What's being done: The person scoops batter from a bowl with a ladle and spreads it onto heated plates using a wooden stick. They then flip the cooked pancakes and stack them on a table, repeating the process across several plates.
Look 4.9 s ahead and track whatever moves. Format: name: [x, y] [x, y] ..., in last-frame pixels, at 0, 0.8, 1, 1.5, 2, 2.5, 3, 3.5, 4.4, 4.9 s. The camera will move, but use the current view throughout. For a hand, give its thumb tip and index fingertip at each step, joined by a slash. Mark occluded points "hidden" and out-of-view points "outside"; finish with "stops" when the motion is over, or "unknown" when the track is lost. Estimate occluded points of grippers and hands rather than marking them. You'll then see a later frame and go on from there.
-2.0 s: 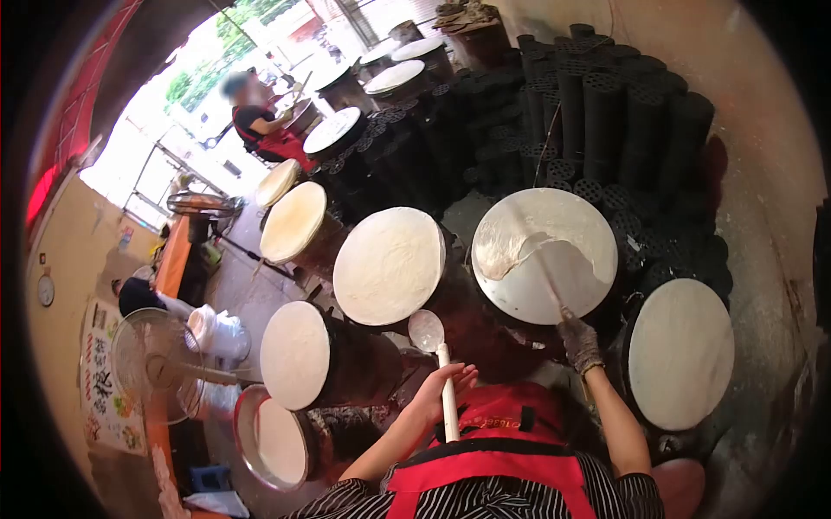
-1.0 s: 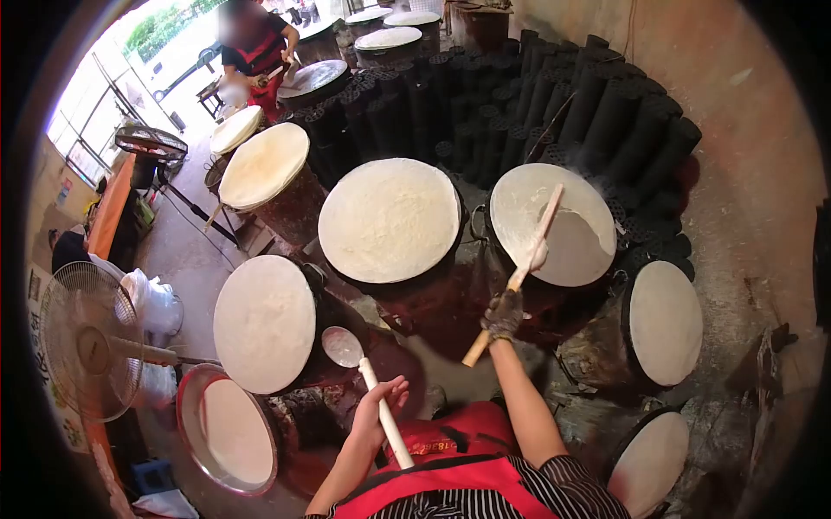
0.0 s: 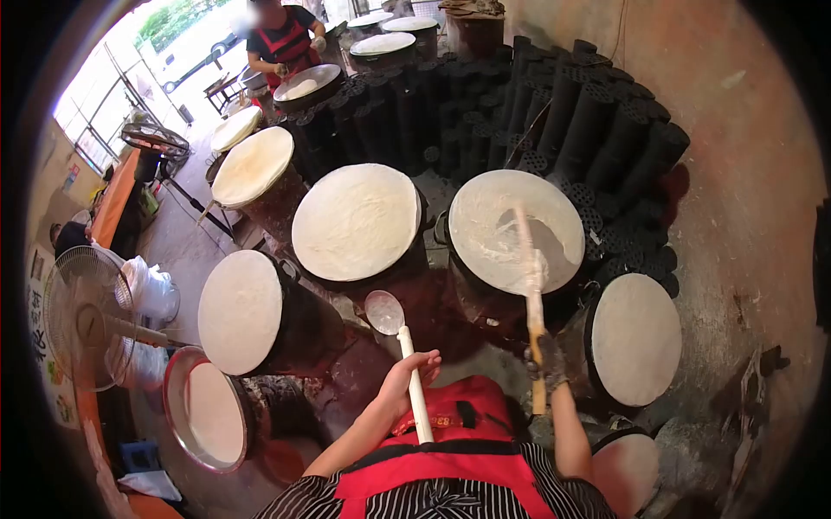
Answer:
metal ladle with white handle: [408, 348] [446, 326] [423, 320] [396, 318] [409, 329] [418, 336] [426, 337] [445, 283] [446, 262] [374, 317]
long flat wooden stick: [534, 305] [555, 275] [535, 287] [511, 276] [516, 269] [539, 265] [522, 283] [536, 308] [535, 305] [486, 323]
left hand: [426, 354]/[434, 355] [466, 333]/[468, 334] [444, 332]/[444, 332] [410, 327]/[408, 331] [421, 338]/[420, 341] [431, 344]/[431, 347] [440, 347]/[440, 349] [456, 290]/[454, 296] [458, 259]/[460, 264] [384, 318]/[382, 322]
right hand: [540, 332]/[531, 331] [555, 296]/[559, 289] [522, 295]/[528, 291] [501, 292]/[510, 288] [515, 292]/[522, 282] [527, 288]/[534, 279] [534, 312]/[539, 300] [553, 357]/[554, 344] [519, 329]/[520, 319] [488, 373]/[492, 371]

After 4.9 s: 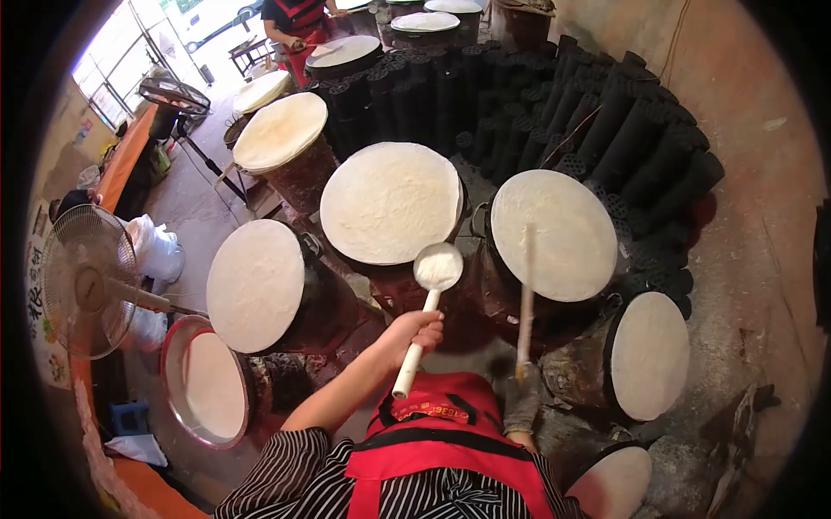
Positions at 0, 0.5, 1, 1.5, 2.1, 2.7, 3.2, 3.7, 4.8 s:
metal ladle with white handle: [427, 311] [327, 348] [279, 368] [255, 386] [190, 379] [183, 388] [205, 439] [198, 419] [143, 449]
long flat wooden stick: [526, 324] [469, 272] [327, 277] [279, 195] [326, 87] [338, 142] [216, 394] [204, 414] [172, 388]
thin round pancake: [391, 204] [391, 204] [391, 204] [362, 184] [289, 122] [283, 147] stops
left hand: [438, 313]/[436, 317] [338, 350]/[336, 354] [283, 363]/[286, 372] [257, 382]/[260, 389] [191, 376]/[193, 381] [183, 392]/[185, 383] [207, 438]/[203, 428] [198, 418]/[200, 420] [141, 447]/[148, 450]
right hand: [522, 375]/[525, 373] [470, 349]/[482, 329] [368, 282]/[371, 263] [312, 168]/[317, 162] [312, 107]/[316, 113] [329, 157]/[325, 167] [220, 401]/[218, 390] [231, 420]/[214, 410] [229, 409]/[210, 396]

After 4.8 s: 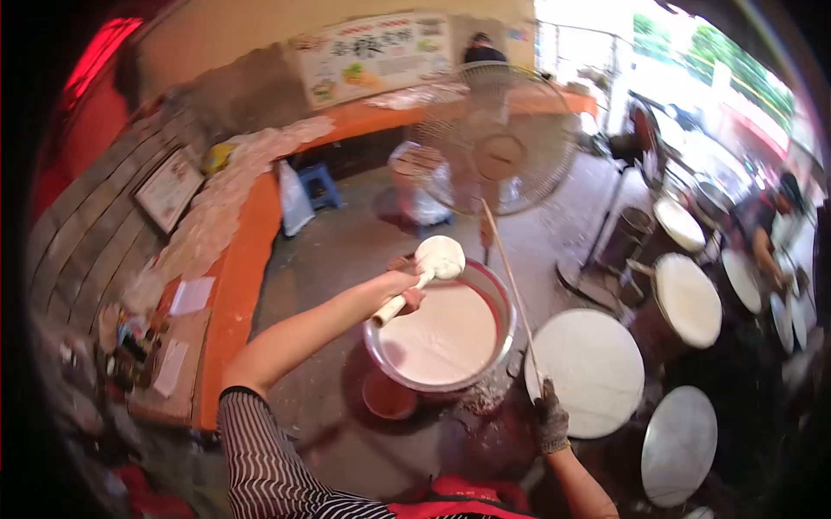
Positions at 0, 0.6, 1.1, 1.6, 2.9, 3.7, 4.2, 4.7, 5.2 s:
metal ladle with white handle: [418, 282] [765, 403] [734, 450] [784, 387] [650, 452] [643, 494] [654, 494] [655, 494] [632, 446]
long flat wooden stick: [522, 318] [756, 418] [710, 489] [709, 469] [701, 476] [709, 451] [713, 450] [703, 474] [670, 491]
left hand: [420, 279]/[424, 293] [757, 410]/[759, 398] [729, 459]/[729, 449] [778, 408]/[771, 412] [654, 470]/[651, 472] [652, 504]/[651, 499] [660, 503]/[659, 498] [659, 507]/[657, 502] [629, 470]/[629, 468]
right hand: [539, 405]/[546, 381] [728, 487]/[740, 471] [681, 518]/[692, 513] [694, 484]/[696, 479] [692, 483]/[695, 479] [705, 476]/[705, 468] [717, 477]/[714, 470] [708, 502]/[709, 493] outside

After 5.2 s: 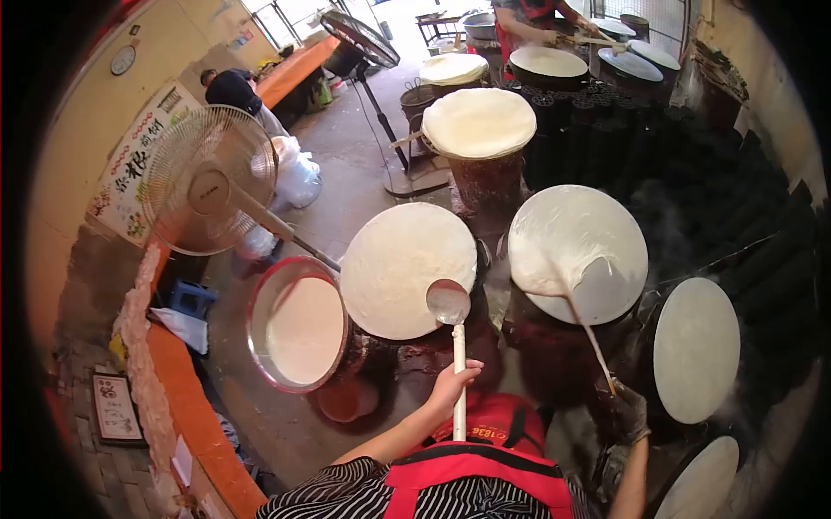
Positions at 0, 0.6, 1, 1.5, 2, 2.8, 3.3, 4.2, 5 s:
metal ladle with white handle: [458, 346] [363, 391] [398, 391] [455, 390] [513, 383] [527, 384] [552, 352] [439, 440] [279, 406]
long flat wooden stick: [591, 337] [507, 293] [536, 315] [556, 325] [618, 301] [622, 317] [622, 350] [546, 331] [339, 338]
left hand: [476, 372]/[479, 368] [381, 406]/[384, 401] [414, 413]/[418, 408] [474, 412]/[477, 407] [535, 403]/[534, 402] [536, 393]/[535, 395] [564, 358]/[560, 361] [448, 441]/[451, 443] [283, 408]/[286, 409]
right hand: [612, 393]/[611, 378] [500, 306]/[503, 303] [535, 323]/[527, 326] [570, 347]/[559, 357] [622, 320]/[613, 325] [621, 334]/[618, 327] [612, 382]/[616, 370] [560, 394]/[565, 382] [377, 349]/[374, 335]

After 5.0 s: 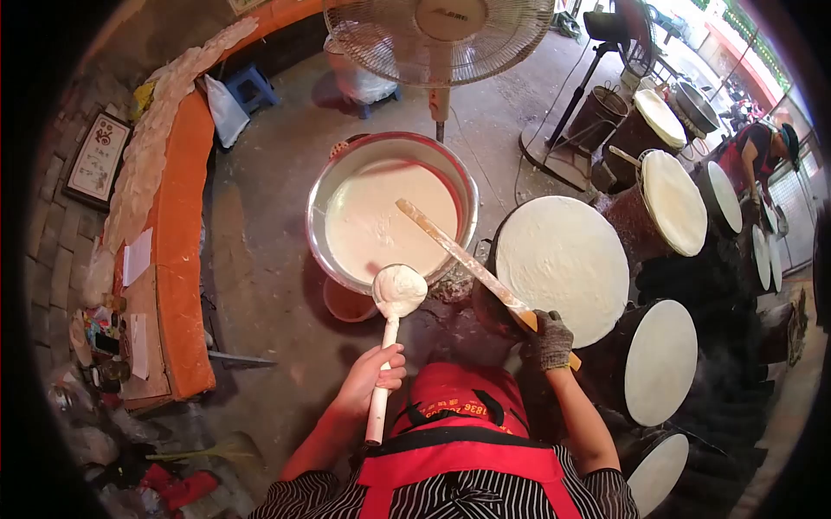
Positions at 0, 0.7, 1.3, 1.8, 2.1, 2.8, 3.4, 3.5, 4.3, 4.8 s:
metal ladle with white handle: [390, 340] [399, 315] [570, 311] [653, 325] [648, 320] [601, 243] [431, 329] [429, 337] [463, 399] [488, 441]
long flat wooden stick: [488, 279] [601, 200] [742, 239] [726, 267] [719, 284] [604, 320] [584, 286] [581, 284] [625, 327] [619, 335]
thin round pancake: [562, 270] [582, 249] [681, 206] stops
left hand: [397, 348]/[398, 351] [406, 327]/[408, 329] [568, 322]/[576, 323] [656, 342]/[653, 338] [652, 333]/[649, 330] [589, 252]/[593, 250] [452, 340]/[446, 349] [450, 343]/[445, 350] [481, 395]/[484, 398] [506, 432]/[504, 423]
right hand: [528, 328]/[537, 313] [614, 228]/[618, 228] [722, 237]/[720, 244] [716, 263]/[714, 270] [716, 299]/[704, 297] [590, 344]/[602, 335] [578, 298]/[586, 291] [578, 304]/[585, 296] [620, 346]/[620, 334] [634, 356]/[630, 342]

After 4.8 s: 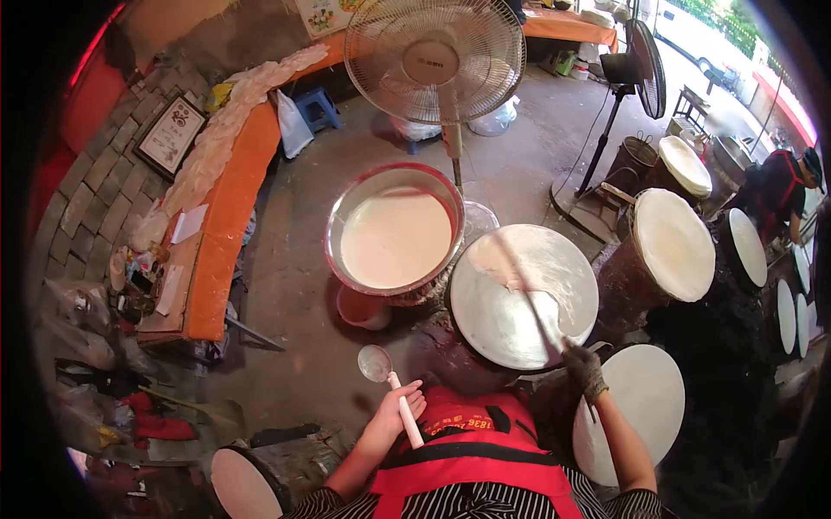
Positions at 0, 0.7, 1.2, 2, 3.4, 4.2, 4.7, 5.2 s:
metal ladle with white handle: [397, 389] [394, 395] [376, 326] [288, 336] [327, 348] [393, 382] [397, 363] [401, 347]
long flat wooden stick: [548, 327] [535, 336] [495, 366] [439, 295] [471, 351] [511, 369] [526, 343] [530, 358]
left hand: [413, 385]/[419, 382] [412, 395]/[417, 390] [386, 341]/[393, 340] [298, 339]/[306, 337] [336, 360]/[343, 357] [407, 393]/[414, 389] [408, 376]/[409, 376] [406, 361]/[405, 361]
right hand: [562, 351]/[564, 339] [569, 367]/[564, 352] [504, 422]/[507, 410] [428, 302]/[424, 303] [458, 375]/[447, 378] [516, 402]/[511, 404] [531, 363]/[545, 349] [507, 367]/[517, 361]

